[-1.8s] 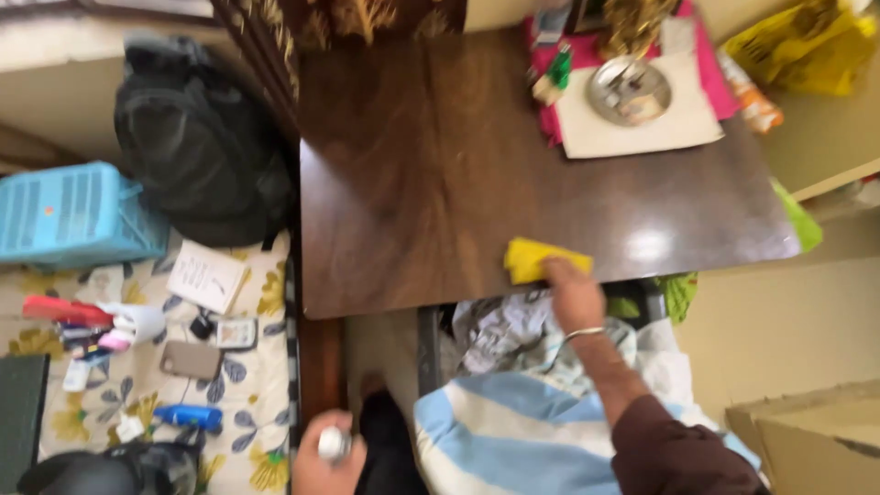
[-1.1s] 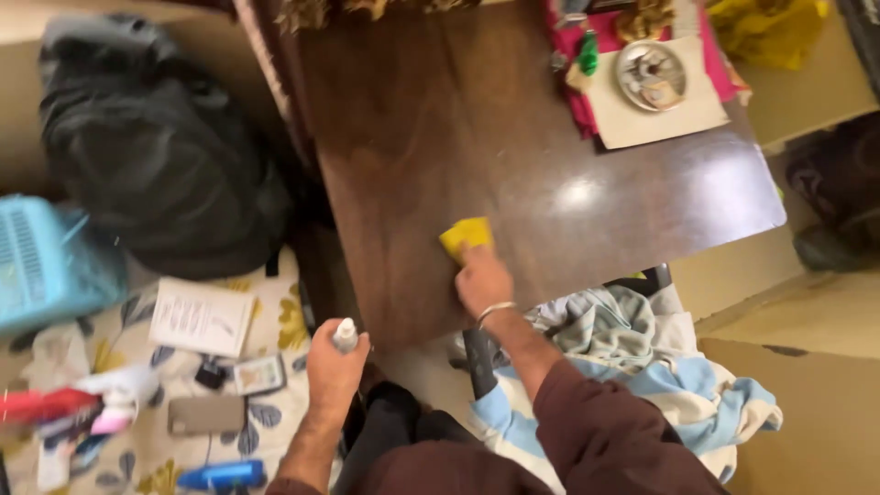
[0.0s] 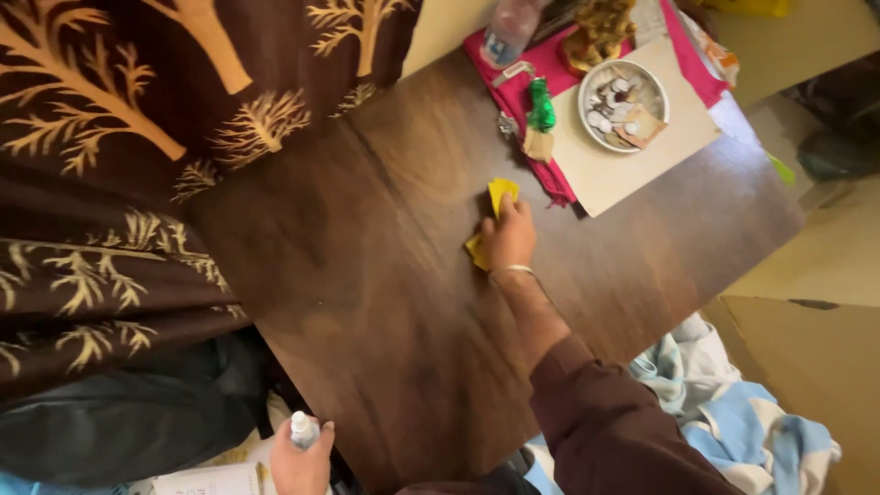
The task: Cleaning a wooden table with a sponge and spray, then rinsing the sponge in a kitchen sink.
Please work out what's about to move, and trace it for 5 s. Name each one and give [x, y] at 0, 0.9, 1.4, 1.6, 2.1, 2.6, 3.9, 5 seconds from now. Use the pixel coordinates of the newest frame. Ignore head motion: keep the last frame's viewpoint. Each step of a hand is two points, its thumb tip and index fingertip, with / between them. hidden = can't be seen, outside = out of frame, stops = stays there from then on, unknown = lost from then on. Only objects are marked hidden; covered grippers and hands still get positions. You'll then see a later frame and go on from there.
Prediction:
yellow sponge: [494, 220] [479, 71] [303, 187] [339, 247] [408, 91] [286, 51] [557, 112] [572, 146]
small clear spray bottle: [303, 430] [291, 340] [298, 334] [285, 343] [261, 364] [261, 388] [273, 371] hidden
left hand: [328, 425]/[312, 425] [314, 336]/[299, 338] [322, 334]/[309, 336] [309, 342]/[296, 345] [286, 358]/[276, 363] [289, 377]/[277, 384] [304, 363]/[291, 365] unknown
right hand: [492, 220]/[506, 200] [478, 81]/[480, 60] [333, 189]/[310, 178] [359, 240]/[333, 243] [409, 92]/[399, 60] [314, 83]/[292, 46] [570, 139]/[554, 101] [565, 180]/[581, 142]

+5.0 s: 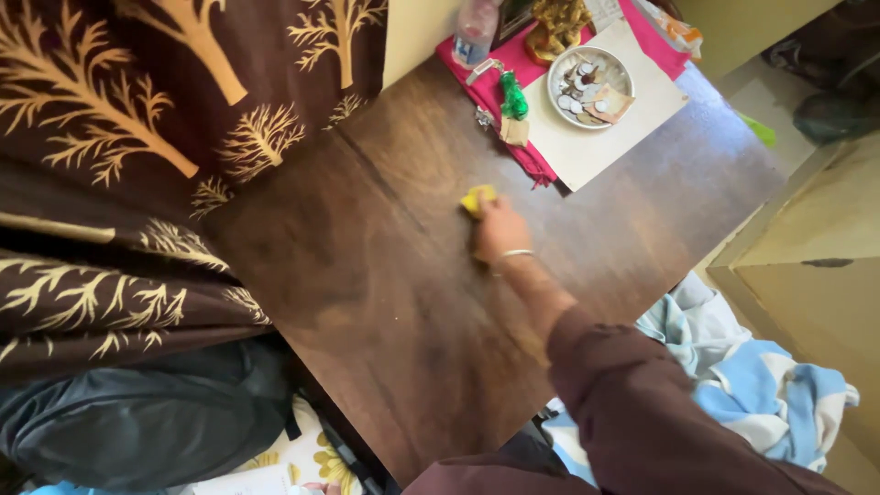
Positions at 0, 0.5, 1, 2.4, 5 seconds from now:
yellow sponge: [478, 203] [353, 325] [443, 324] [396, 214] [323, 196]
right hand: [487, 237]/[485, 197] [371, 326]/[348, 322] [453, 379]/[443, 372] [425, 214]/[422, 214] [328, 177]/[332, 174]

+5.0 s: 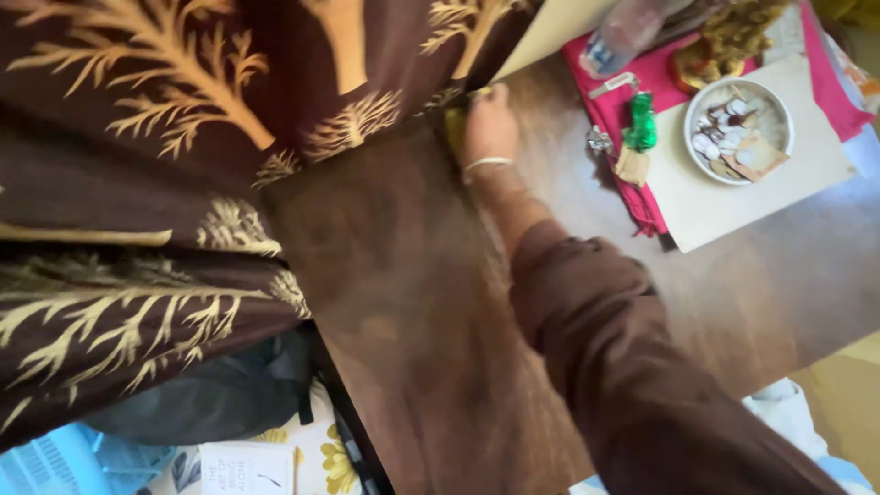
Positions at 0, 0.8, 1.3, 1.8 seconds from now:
yellow sponge: [461, 121] [313, 278] [601, 247] [455, 239]
small clear spray bottle: hidden hidden [362, 419] [364, 454]
right hand: [477, 103]/[481, 101] [340, 292]/[332, 284] [611, 255]/[607, 244] [484, 247]/[466, 237]

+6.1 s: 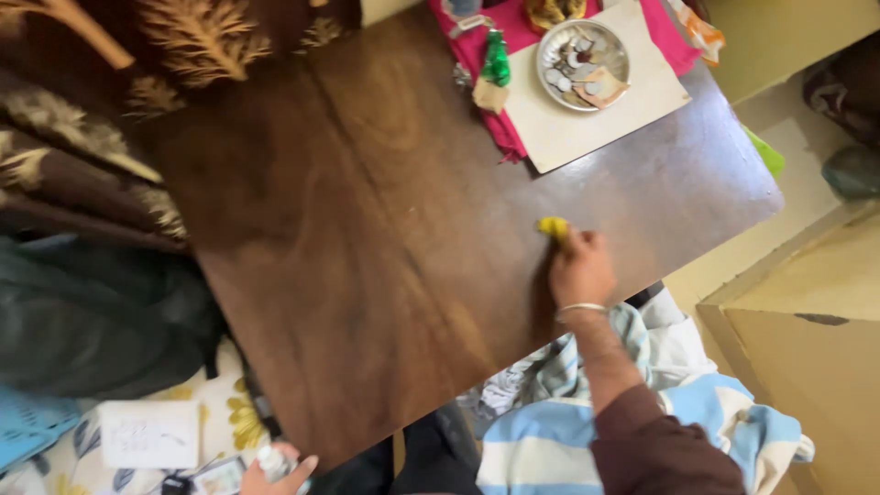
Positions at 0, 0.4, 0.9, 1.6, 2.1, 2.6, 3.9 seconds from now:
yellow sponge: [554, 228] [349, 349] [445, 426] [285, 439] [277, 358] [316, 398] outside
small clear spray bottle: hidden [307, 475] outside outside outside outside outside
right hand: [568, 245]/[567, 226] [375, 368]/[371, 345] [462, 433]/[445, 427] [322, 433]/[305, 415] [300, 357]/[276, 354] [326, 389]/[321, 387] outside

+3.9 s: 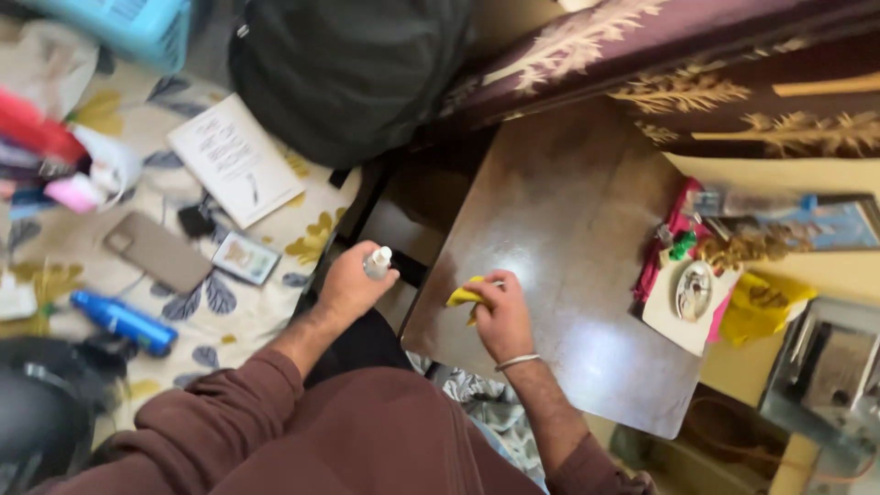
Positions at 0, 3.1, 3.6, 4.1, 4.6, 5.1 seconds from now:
yellow sponge: [467, 294] outside outside outside [637, 58] [603, 34]
small clear spray bottle: [377, 263] hidden hidden [431, 101] [443, 49] [508, 8]
right hand: [472, 308]/[459, 293] outside [683, 7]/[680, 5] outside/[626, 7] [632, 81]/[628, 78] [605, 58]/[603, 54]

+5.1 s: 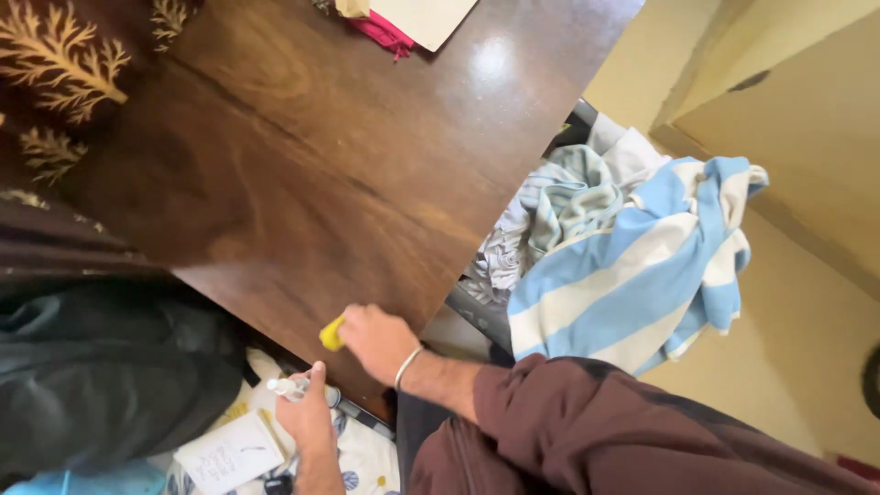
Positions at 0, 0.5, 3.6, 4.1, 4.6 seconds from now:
yellow sponge: [333, 333] [378, 270] outside outside outside
small clear spray bottle: [290, 388] [340, 395] hidden hidden [542, 197]
left hand: [323, 366]/[310, 373] [357, 361]/[340, 372] unknown
right hand: [360, 332]/[357, 328] [398, 285]/[389, 282] outside outside outside

